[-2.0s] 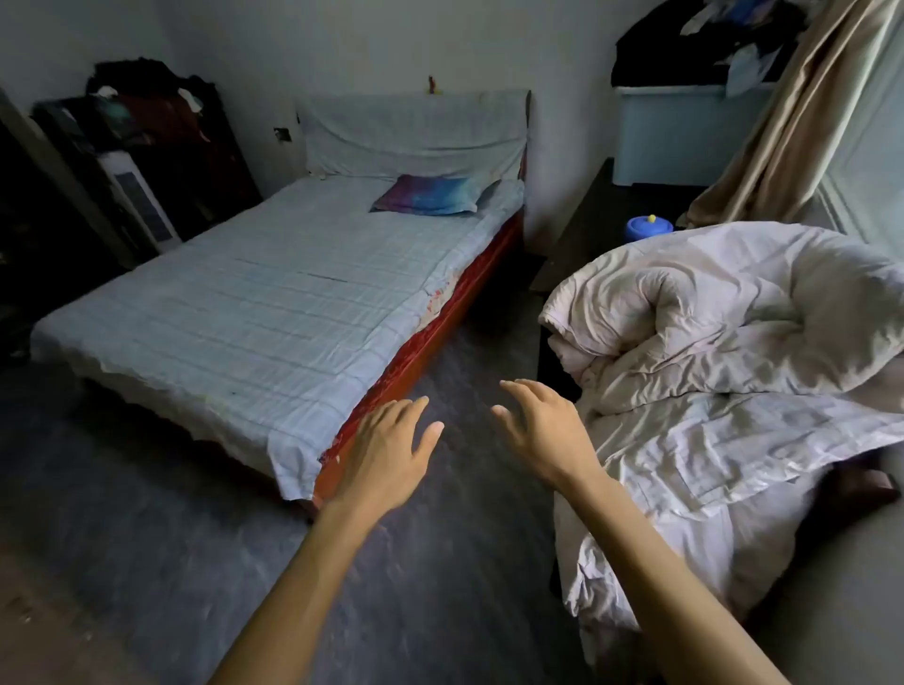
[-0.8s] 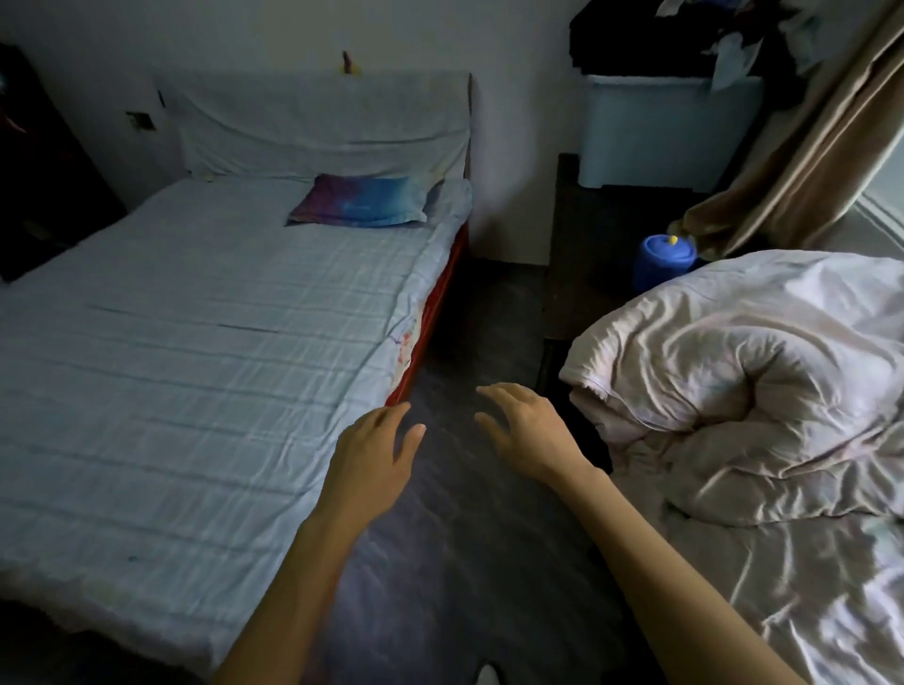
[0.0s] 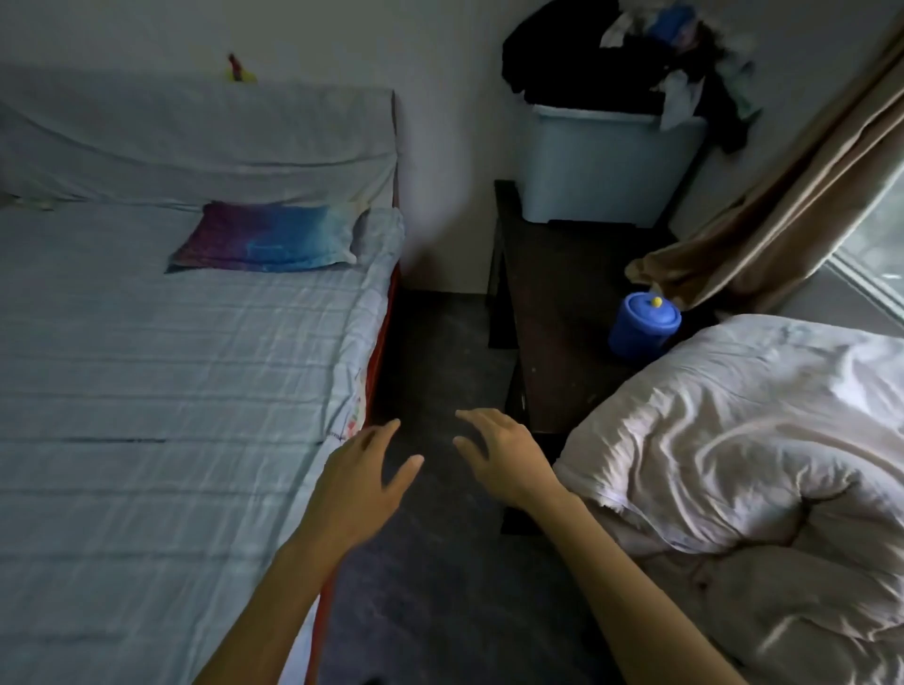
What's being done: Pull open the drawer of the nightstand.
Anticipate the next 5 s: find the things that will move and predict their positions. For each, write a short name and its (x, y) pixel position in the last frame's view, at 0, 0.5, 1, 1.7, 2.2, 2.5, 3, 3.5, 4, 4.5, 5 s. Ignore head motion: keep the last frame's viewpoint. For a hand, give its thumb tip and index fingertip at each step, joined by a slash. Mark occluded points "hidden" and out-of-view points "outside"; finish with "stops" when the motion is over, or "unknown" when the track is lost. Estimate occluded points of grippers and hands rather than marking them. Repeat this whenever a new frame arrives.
left hand: (416, 455)/(394, 416) (384, 332)/(387, 312) (421, 254)/(422, 244) (487, 211)/(497, 213) (546, 224)/(557, 226) (572, 236)/(586, 238) (554, 271)/(570, 278) (499, 296)/(514, 302) (476, 341)/(490, 347) (486, 351)/(497, 357) (489, 347)/(498, 352)
right hand: (457, 437)/(458, 407) (414, 326)/(421, 310) (454, 265)/(460, 258) (505, 221)/(512, 228) (564, 240)/(574, 246) (586, 260)/(597, 267) (555, 292)/(565, 302) (500, 321)/(506, 329) (488, 371)/(489, 377) (510, 398)/(516, 394) (516, 403)/(516, 382)

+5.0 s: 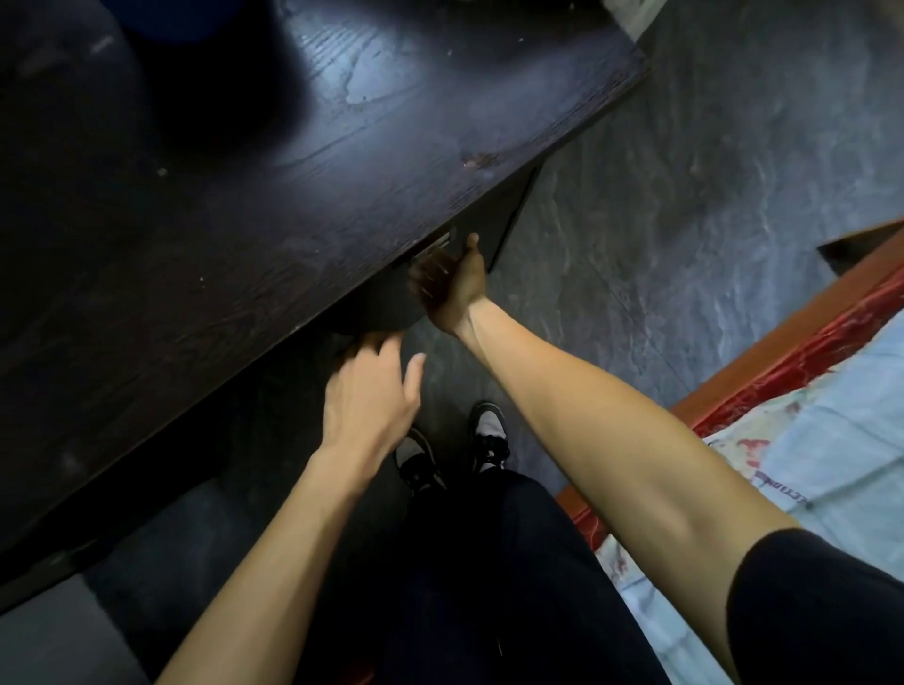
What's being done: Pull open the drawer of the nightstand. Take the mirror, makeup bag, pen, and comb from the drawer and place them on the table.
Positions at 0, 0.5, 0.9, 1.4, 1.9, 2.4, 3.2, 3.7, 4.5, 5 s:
dark wooden drawer: (432, 249) (477, 270) (520, 327) (512, 334) stops
yellow square hand mirror: hidden hidden (436, 267) (436, 267) (436, 267) (435, 267) (478, 311) (294, 241) outside outside
left hand: (419, 352)/(397, 334) (461, 411)/(439, 379) (518, 480)/(493, 437) (499, 450)/(473, 410) (456, 381)/(439, 355) (442, 368)/(427, 352) (452, 420)/(428, 382) (19, 483)/(23, 400) outside outside
right hand: (477, 235)/(431, 259) (547, 319)/(501, 343) (608, 409)/(549, 416) (638, 388)/(616, 370) (464, 323)/(479, 317) (459, 301)/(464, 289) (551, 358)/(551, 357) (433, 342)/(462, 365) outside outside

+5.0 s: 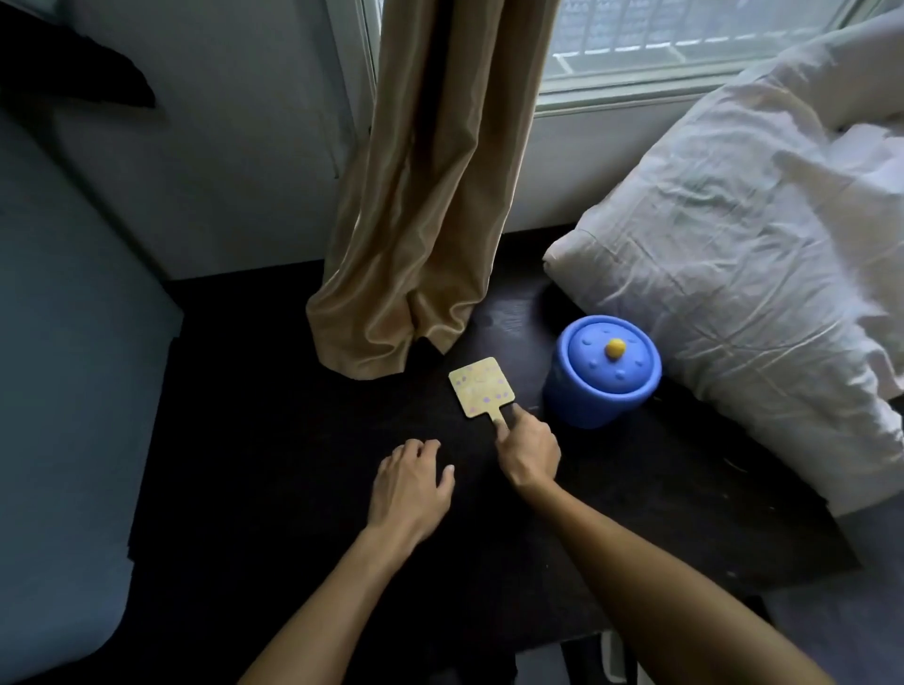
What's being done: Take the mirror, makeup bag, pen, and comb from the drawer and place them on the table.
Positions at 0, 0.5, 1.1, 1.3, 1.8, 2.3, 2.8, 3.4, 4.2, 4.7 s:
white snap makeup pouch: (662, 654) (662, 654) (662, 654) (662, 654) (657, 635) (678, 662) outside (416, 588) (314, 554) (315, 551)
left hand: (451, 460)/(435, 433) (467, 540)/(457, 495) outside outside outside/(658, 666) outside outside outside/(270, 655) (255, 634)/(254, 598) outside
right hand: (499, 418)/(508, 416) (529, 528)/(536, 509) outside outside outside/(692, 663) outside outside outside/(436, 629) (286, 607)/(321, 555) outside

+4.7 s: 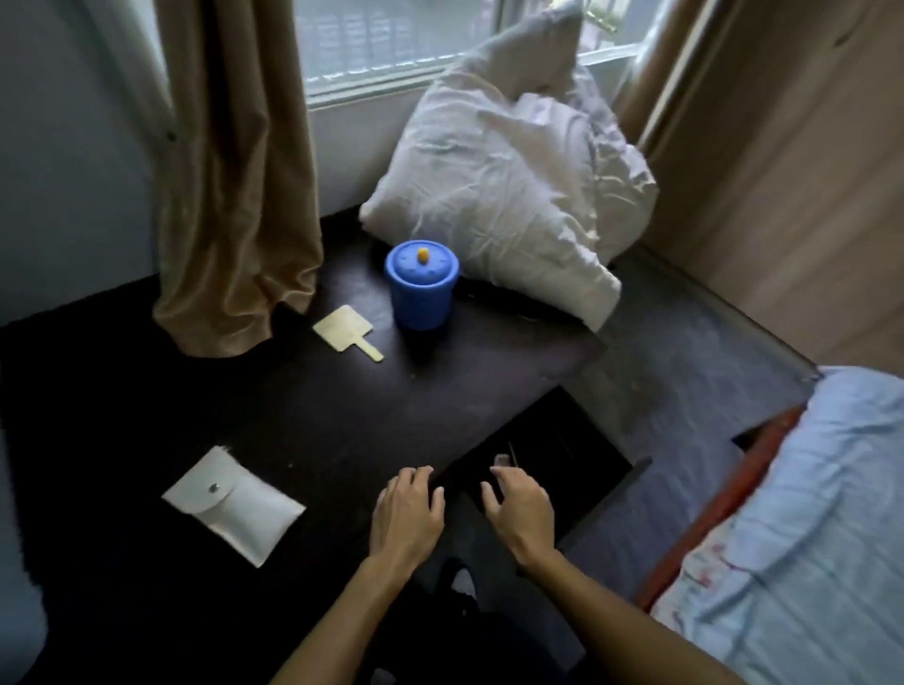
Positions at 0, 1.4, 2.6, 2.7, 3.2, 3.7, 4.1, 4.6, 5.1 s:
thin silver pen: hidden (540, 462) (318, 448) (319, 451) (321, 462) stops
small white comb: (501, 462) (501, 462) (501, 462) (501, 462) (501, 462) (501, 462) (501, 462) (505, 477) (546, 458)
left hand: (441, 486)/(431, 464) (525, 490)/(519, 470) (297, 508)/(287, 494) (305, 505)/(293, 490) (453, 489)/(447, 468) (516, 493)/(512, 476) (517, 489)/(513, 474) (510, 486)/(507, 470) (501, 522)/(497, 495)
right hand: (482, 484)/(490, 471) (553, 484)/(553, 487) (328, 463)/(331, 474) (330, 465)/(334, 474) (477, 478)/(482, 475) (520, 481)/(524, 480) (524, 490)/(523, 485) (522, 491)/(524, 485) (544, 474)/(561, 470)

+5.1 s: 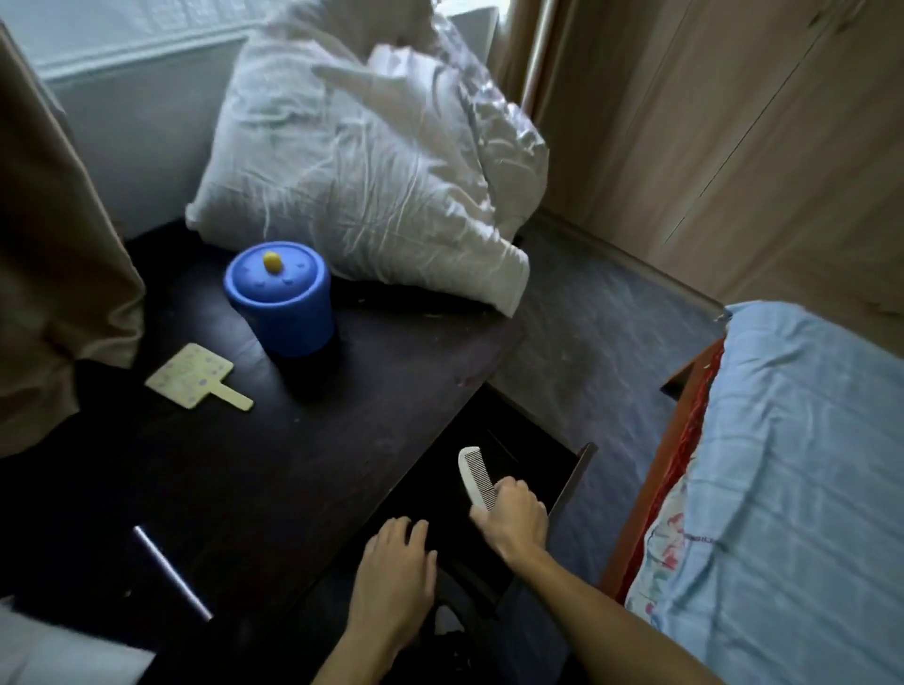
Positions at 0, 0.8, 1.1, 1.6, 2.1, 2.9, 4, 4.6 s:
small white comb: (477, 480) (224, 536) (238, 537) stops
glossy black pen: (500, 443) (500, 443) (500, 443) (500, 443) (500, 440) (540, 428) (262, 458) (259, 502)
left hand: (432, 589)/(422, 552) outside/(106, 651) (241, 627)/(228, 593) (454, 523)/(444, 494) (469, 507)/(465, 484) (448, 508)/(432, 468) (162, 559)/(147, 538) (304, 525)/(283, 499)
right hand: (476, 504)/(497, 491) (209, 575)/(246, 538) (274, 543)/(302, 505) (498, 473)/(507, 463) (524, 461)/(517, 453) (556, 462)/(551, 473) (279, 487)/(289, 494) (393, 477)/(399, 469)

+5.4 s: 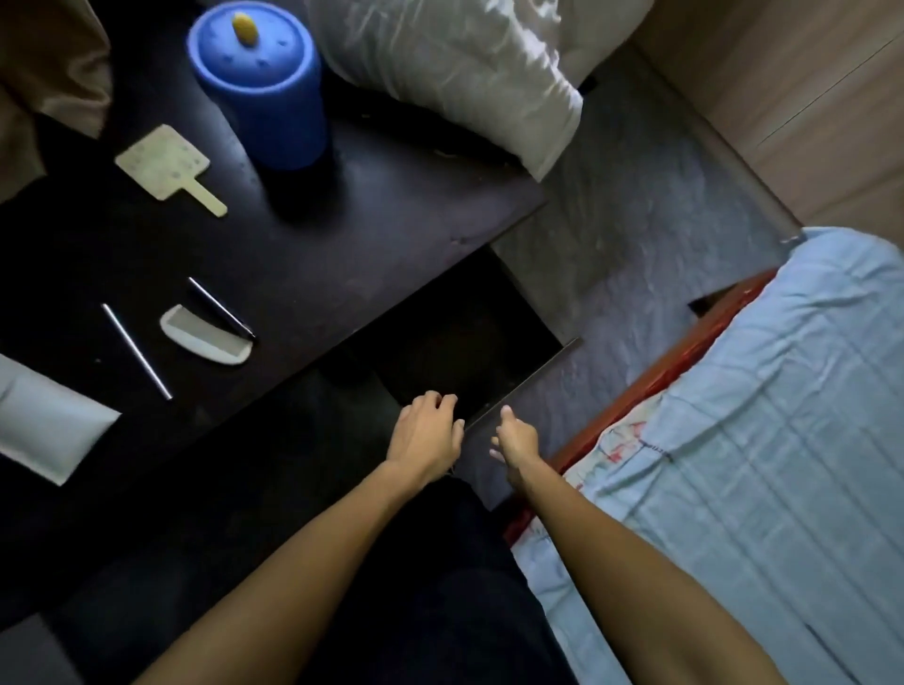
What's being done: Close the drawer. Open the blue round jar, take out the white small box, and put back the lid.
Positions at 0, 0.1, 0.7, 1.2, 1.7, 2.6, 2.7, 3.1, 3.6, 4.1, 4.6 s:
dark wooden drawer: (466, 342) (464, 343) (441, 302) (420, 301) (382, 350) hidden hidden hidden hidden hidden hidden
blue jar lid with yellow knob: (250, 42) (250, 42) (250, 42) (250, 42) (250, 42) (250, 42) (250, 42) (251, 61) (246, 32) (363, 80) (389, 182)
left hand: (462, 416)/(453, 394) (463, 413)/(455, 394) (411, 377)/(404, 361) (383, 332)/(369, 316) (293, 296)/(277, 275) (133, 181)/(121, 175) (159, 146)/(144, 143) (223, 91)/(205, 91) (220, 62)/(205, 59) (262, 62)/(248, 48) (275, 117)/(265, 99)
right hand: (504, 408)/(497, 421) (507, 401)/(493, 417) (461, 306)/(432, 332) (440, 273)/(421, 300) (376, 239)/(367, 256) (175, 56)/(183, 89) (207, 13)/(212, 36) (233, 3)/(243, 6) outside (373, 42)/(376, 54) (387, 151)/(393, 152)

